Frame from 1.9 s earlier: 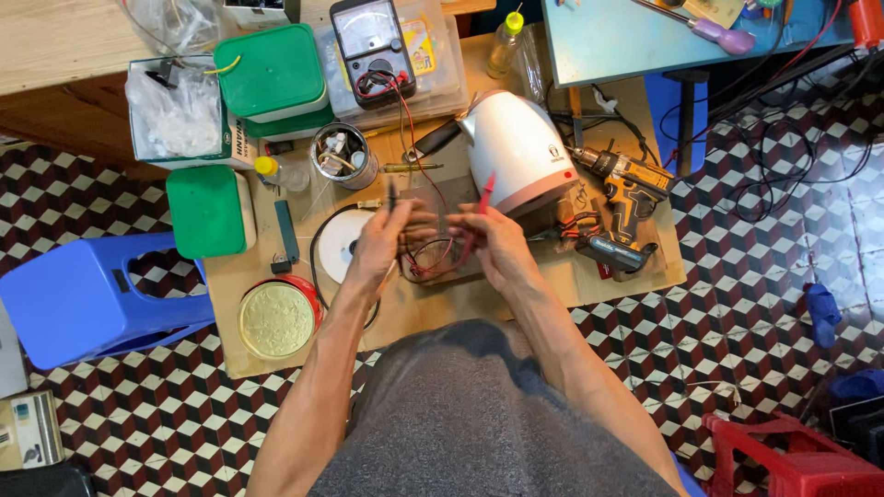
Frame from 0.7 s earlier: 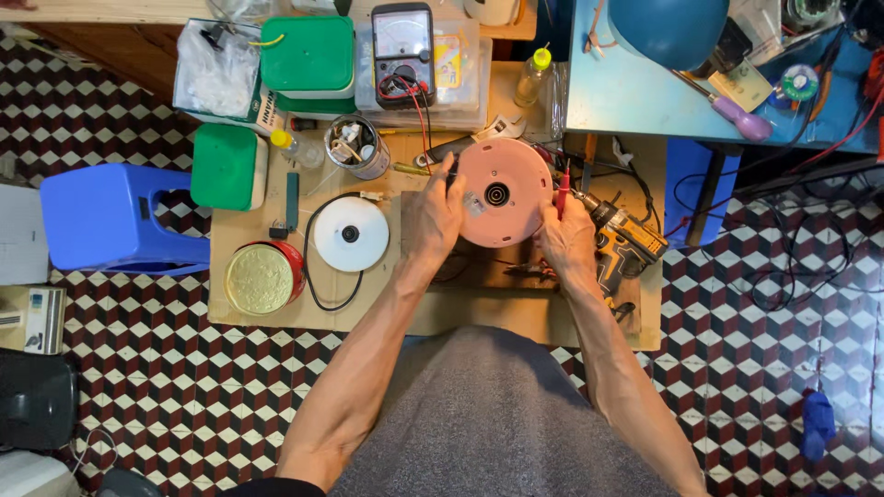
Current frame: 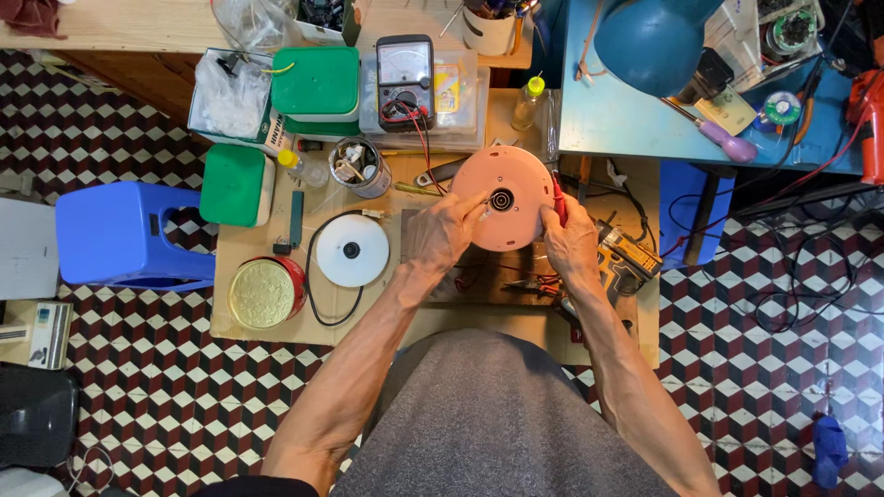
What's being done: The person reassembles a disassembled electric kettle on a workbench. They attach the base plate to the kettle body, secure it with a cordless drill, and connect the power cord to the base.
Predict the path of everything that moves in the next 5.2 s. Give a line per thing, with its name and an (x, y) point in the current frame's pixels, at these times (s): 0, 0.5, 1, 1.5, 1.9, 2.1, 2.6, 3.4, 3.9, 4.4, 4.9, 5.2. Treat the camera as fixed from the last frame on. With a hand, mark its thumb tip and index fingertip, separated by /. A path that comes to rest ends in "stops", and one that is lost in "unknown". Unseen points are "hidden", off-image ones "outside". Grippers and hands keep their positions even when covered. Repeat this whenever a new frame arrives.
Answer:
white and pink electric kettle: (503, 197) (493, 197) (490, 193) (493, 191) (489, 204) (485, 217) (470, 217) (446, 213) stops
black multimeter probe: hidden hidden hidden hidden hidden hidden (453, 243) (437, 242) (433, 242) (434, 242) (436, 246) (432, 249)
red multimeter probe: (559, 203) (548, 229) (552, 217) (551, 214) (586, 230) (603, 256) (498, 261) (498, 258) (489, 262) (489, 260) (485, 265) (483, 266)
left hand: (483, 213)/(485, 194) (474, 204)/(475, 186) (465, 197)/(465, 183) (469, 202)/(471, 188) (462, 244)/(469, 232) (460, 251)/(466, 240) (453, 247)/(459, 236) (449, 245)/(445, 239) stops
right hand: (546, 207)/(552, 194) (531, 230)/(528, 223) (542, 219)/(530, 216) (549, 213)/(540, 218) (586, 231)/(593, 215) (616, 242)/(606, 225) (485, 263)/(484, 248) (486, 252)/(489, 245) (477, 257)/(479, 244) (477, 255)/(480, 243) (473, 258)/(476, 248) (470, 260)/(474, 247)

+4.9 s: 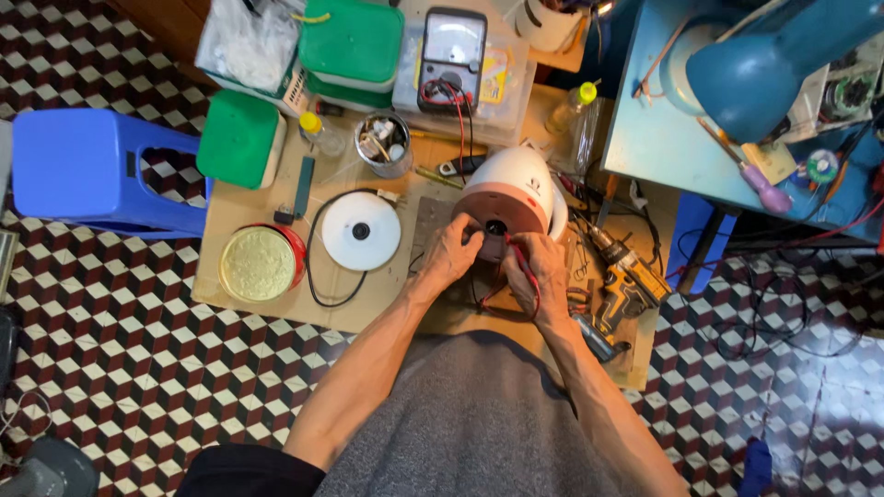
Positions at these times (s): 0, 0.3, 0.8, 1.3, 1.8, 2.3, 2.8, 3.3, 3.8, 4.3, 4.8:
white and pink electric kettle: (510, 202) (510, 202) (510, 202) (510, 202) (483, 204) (471, 205) (501, 226) (477, 233) stops
round white kettle power base: (360, 231) (360, 231) (360, 231) (360, 231) (378, 221) (352, 209) (346, 211) (357, 215) (330, 203) (133, 93) (345, 205)
black multimeter probe: (471, 232) (466, 234) (419, 229) (397, 290) stops
red multimeter probe: (522, 260) (522, 261) (554, 296) (568, 290) stops
black power cord with white plug: (311, 277) (311, 277) (311, 277) (311, 277) (311, 277) (356, 284) (349, 286) (372, 286) (372, 297) (298, 218) (390, 311)
left hand: (480, 232)/(475, 226) (477, 234)/(472, 227) (435, 215)/(428, 218) (380, 258)/(372, 261) (362, 242)/(367, 250) (332, 241)/(335, 237) (319, 236)/(328, 233) (343, 242)/(352, 238) (354, 249)/(355, 233) (184, 126)/(185, 115) (341, 240)/(342, 229)
right hand: (509, 251)/(514, 241) (507, 252)/(514, 240) (539, 283)/(540, 268) (580, 226)/(586, 217) (553, 223)/(561, 226) (543, 243)/(565, 238) (553, 267)/(567, 254) (374, 264)/(378, 263) (368, 256)/(369, 259) (341, 296)/(346, 301) (470, 306)/(474, 297)

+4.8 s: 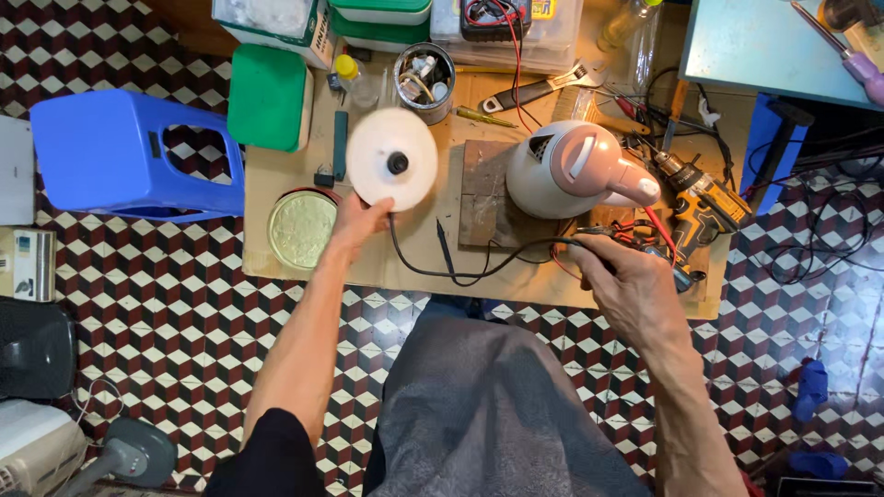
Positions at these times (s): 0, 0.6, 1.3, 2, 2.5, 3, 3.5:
black power cord with white plug: (483, 271) (418, 305) (404, 298) (397, 278) (412, 271) (414, 268) (431, 261)
left hand: (391, 201)/(388, 188) (478, 237)/(485, 266) (382, 271)/(395, 268) (384, 246)/(400, 248) (405, 221)/(420, 227) (407, 219)/(422, 225) (439, 195)/(443, 205)
right hand: (580, 256)/(577, 245) (476, 307)/(463, 292) (472, 226)/(468, 210) (471, 209)/(473, 208) (505, 233)/(487, 216) (506, 231)/(495, 216) (523, 239)/(518, 223)

